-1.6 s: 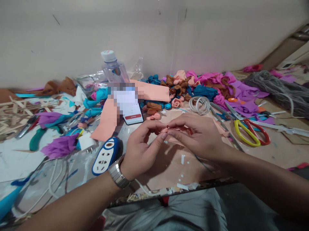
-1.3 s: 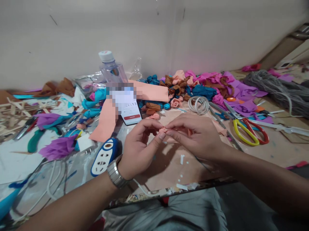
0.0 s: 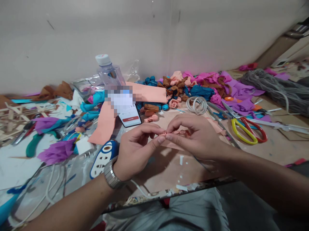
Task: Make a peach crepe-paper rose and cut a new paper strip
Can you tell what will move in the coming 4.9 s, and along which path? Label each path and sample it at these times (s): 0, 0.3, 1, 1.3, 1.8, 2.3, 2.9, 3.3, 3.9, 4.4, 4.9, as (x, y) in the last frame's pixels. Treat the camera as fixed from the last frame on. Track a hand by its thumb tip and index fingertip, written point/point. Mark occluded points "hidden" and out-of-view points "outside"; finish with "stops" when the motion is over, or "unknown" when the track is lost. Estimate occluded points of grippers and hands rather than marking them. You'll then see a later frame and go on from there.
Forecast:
left hand: (166, 137)/(164, 133) (165, 137)/(168, 130) (164, 138)/(165, 127) (163, 136)/(166, 129) (161, 133)/(163, 127) (162, 134)/(161, 128) (162, 135)/(162, 128) (161, 133)/(159, 126) (163, 134)/(162, 128) (164, 134)/(159, 127) (164, 134)/(162, 130)
right hand: (165, 136)/(167, 135) (164, 135)/(165, 131) (165, 133)/(162, 130) (165, 133)/(163, 131) (165, 134)/(163, 132) (165, 132)/(166, 134) (164, 134)/(165, 134) (166, 132)/(167, 133) (165, 132)/(168, 131) (166, 131)/(167, 132) (167, 130)/(166, 133)

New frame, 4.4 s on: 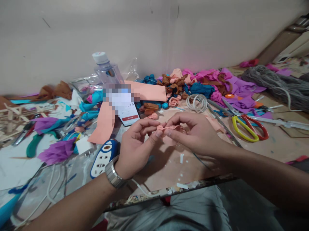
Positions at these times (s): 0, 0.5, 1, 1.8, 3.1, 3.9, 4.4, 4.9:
peach crepe-paper strip with rolled rosebud: (162, 129) (162, 131) (162, 131) (162, 133) (165, 138) (165, 137) stops
left hand: (163, 132)/(158, 125) (164, 133)/(162, 128) (164, 136)/(162, 127) (164, 137)/(158, 125) (167, 143)/(163, 124) (166, 138)/(161, 123) (165, 136)/(162, 127) (164, 135)/(158, 121)
right hand: (166, 130)/(166, 130) (166, 128)/(165, 131) (165, 129)/(166, 131) (165, 131)/(164, 132) (168, 142)/(168, 142) (169, 142)/(171, 138) (166, 138)/(171, 139) (166, 138)/(159, 132)

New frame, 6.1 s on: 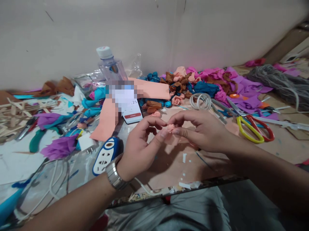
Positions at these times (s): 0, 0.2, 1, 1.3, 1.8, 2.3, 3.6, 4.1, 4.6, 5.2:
left hand: (167, 131)/(165, 127) (170, 135)/(167, 127) (164, 128)/(163, 124) (167, 130)/(164, 126) (168, 131)/(166, 126) (169, 130)/(168, 126) (168, 130)/(169, 126) (168, 129)/(171, 125) (171, 130)/(173, 123) (171, 129)/(171, 127)
right hand: (171, 131)/(170, 128) (171, 132)/(165, 126) (172, 132)/(172, 130) (172, 132)/(173, 134) (174, 131)/(175, 135) (174, 131)/(172, 134) (174, 132)/(175, 135) (172, 132)/(174, 132) stops

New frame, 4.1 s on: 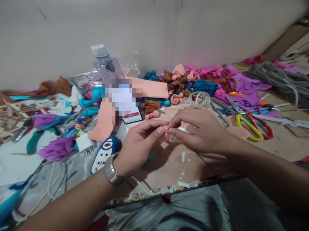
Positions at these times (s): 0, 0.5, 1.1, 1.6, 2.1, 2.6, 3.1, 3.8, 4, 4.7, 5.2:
peach crepe-paper strip with rolled rosebud: (166, 130) (166, 130) (166, 129) (165, 128) (165, 132) (165, 133) (165, 132) (164, 129) (164, 130) (158, 126) (160, 127)
left hand: (166, 129)/(169, 124) (169, 129)/(171, 123) (168, 128)/(169, 126) (167, 128)/(168, 127) (170, 134)/(169, 129) (170, 134)/(169, 132) (169, 135)/(167, 126) (166, 128)/(164, 125) (168, 130)/(166, 127) (153, 118)/(152, 114) (162, 125)/(158, 119)
right hand: (170, 131)/(173, 131) (171, 130)/(170, 128) (170, 130)/(171, 130) (170, 130)/(168, 129) (170, 131)/(170, 132) (170, 131)/(172, 133) (168, 132)/(171, 131) (172, 131)/(170, 129) (170, 132)/(169, 131) (181, 122)/(175, 125) (166, 135)/(164, 132)

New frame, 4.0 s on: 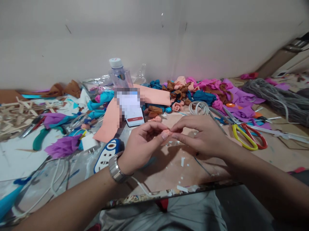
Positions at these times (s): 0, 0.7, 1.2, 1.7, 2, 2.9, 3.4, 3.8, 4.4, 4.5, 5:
peach crepe-paper strip with rolled rosebud: (167, 133) (161, 130) (163, 131) (165, 133) (166, 133) (167, 133) stops
left hand: (170, 133)/(168, 131) (157, 123)/(156, 119) (165, 129)/(161, 123) (166, 131)/(163, 123) (167, 132)/(163, 122) (171, 135)/(170, 130) (169, 132)/(169, 128) (166, 131)/(166, 123) (167, 131)/(166, 128) (169, 132)/(168, 130) (169, 132)/(171, 128)
right hand: (172, 136)/(171, 135) (182, 128)/(176, 130) (168, 138)/(166, 135) (171, 135)/(169, 137) (171, 135)/(170, 137) (170, 133)/(172, 133) (172, 132)/(171, 131) (172, 132)/(172, 131) (174, 131)/(172, 132) (174, 131)/(173, 134) (174, 132)/(173, 135)

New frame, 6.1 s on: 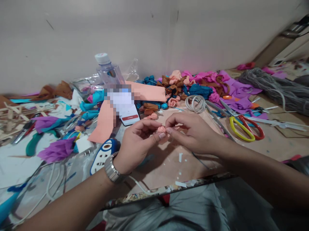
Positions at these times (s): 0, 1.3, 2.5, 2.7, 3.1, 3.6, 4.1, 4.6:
peach crepe-paper strip with rolled rosebud: (162, 130) (163, 130) (168, 128) (164, 129) stops
left hand: (166, 134)/(161, 126) (165, 131)/(168, 125) (159, 125)/(161, 129) (164, 129)/(162, 124) (162, 129)/(158, 122) (161, 129)/(164, 126) (166, 133)/(166, 125) (161, 131)/(161, 122)
right hand: (166, 130)/(166, 133) (165, 129)/(166, 129) (171, 123)/(166, 121) (166, 130)/(160, 128) (165, 134)/(158, 126) (166, 131)/(167, 126) (166, 131)/(165, 126) (168, 132)/(168, 127)

